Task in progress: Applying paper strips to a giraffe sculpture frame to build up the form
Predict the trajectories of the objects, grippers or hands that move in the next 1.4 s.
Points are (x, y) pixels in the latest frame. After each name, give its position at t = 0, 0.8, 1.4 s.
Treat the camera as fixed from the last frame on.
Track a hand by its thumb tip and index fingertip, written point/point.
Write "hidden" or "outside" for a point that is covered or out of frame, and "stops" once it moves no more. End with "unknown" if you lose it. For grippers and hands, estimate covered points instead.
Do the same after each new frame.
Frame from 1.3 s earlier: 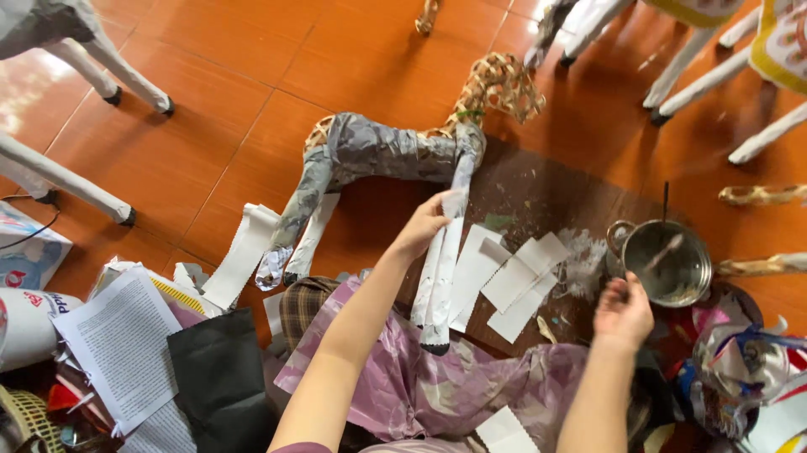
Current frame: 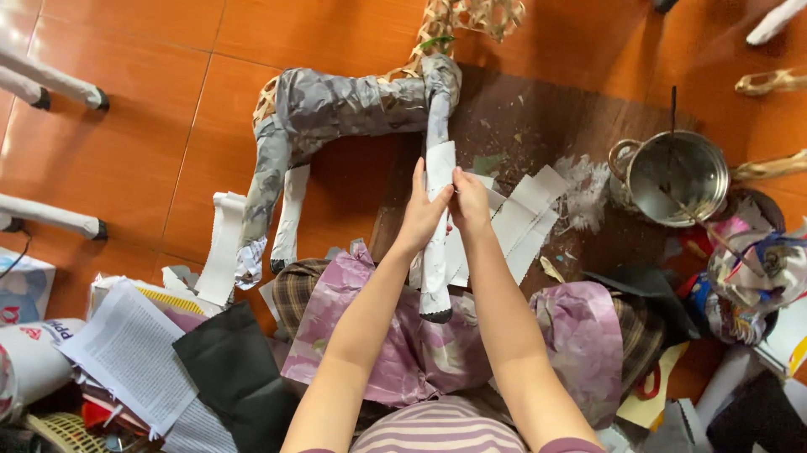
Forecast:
left hand: (449, 187)/(421, 161) (450, 191)/(426, 170) (444, 207)/(415, 181)
right hand: (460, 167)/(450, 173) (436, 182)/(432, 185) (439, 122)/(423, 147)

